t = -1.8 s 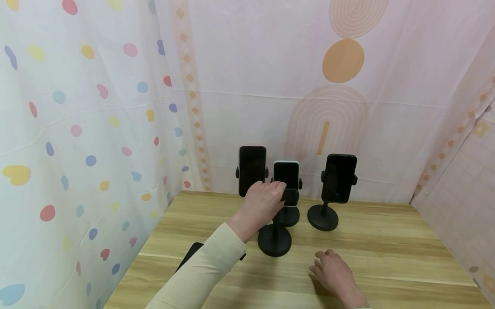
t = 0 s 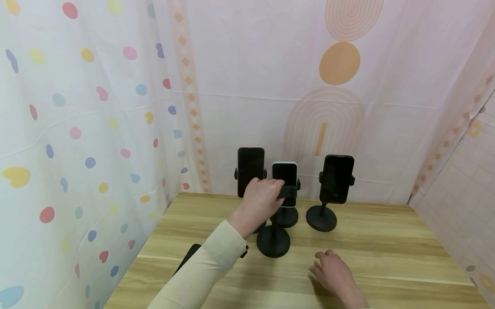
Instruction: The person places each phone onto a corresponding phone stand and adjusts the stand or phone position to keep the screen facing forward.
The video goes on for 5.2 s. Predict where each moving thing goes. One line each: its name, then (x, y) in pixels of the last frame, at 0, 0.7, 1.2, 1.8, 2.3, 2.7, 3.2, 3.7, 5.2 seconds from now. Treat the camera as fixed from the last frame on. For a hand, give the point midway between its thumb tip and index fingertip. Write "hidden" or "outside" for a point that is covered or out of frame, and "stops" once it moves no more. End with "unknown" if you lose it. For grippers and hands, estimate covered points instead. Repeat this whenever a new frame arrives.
left hand: (272, 193) (271, 192) (262, 194) (262, 195) (259, 195) (257, 199) (252, 207) (242, 220) (211, 243)

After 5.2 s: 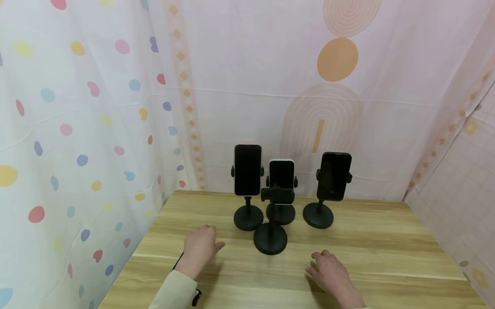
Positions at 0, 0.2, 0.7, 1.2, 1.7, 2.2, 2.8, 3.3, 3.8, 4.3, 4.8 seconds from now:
black smartphone: (181, 263) (181, 263) (181, 263) (199, 260) (198, 261) (199, 261) (199, 261) (198, 261) (198, 262) (200, 261) (205, 253)
left hand: (208, 242) (203, 244) (188, 253) (183, 261) (181, 267) (182, 273) (181, 272) (181, 271) (180, 270) (181, 269) (188, 264)

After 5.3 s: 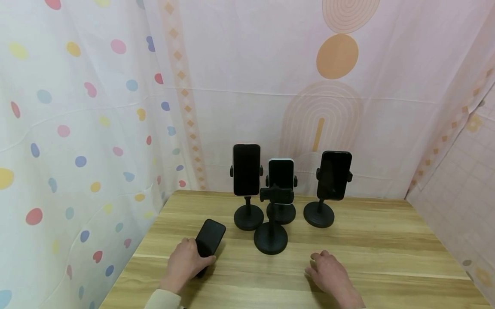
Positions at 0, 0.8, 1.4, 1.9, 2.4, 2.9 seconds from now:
black smartphone: (207, 245) (215, 230) (220, 224) (225, 218) (234, 213) (242, 210)
left hand: (194, 252) (203, 234) (209, 228) (214, 224) (223, 220) (231, 218)
right hand: (297, 262) (297, 261) (297, 255) (294, 240) (289, 219) (281, 201)

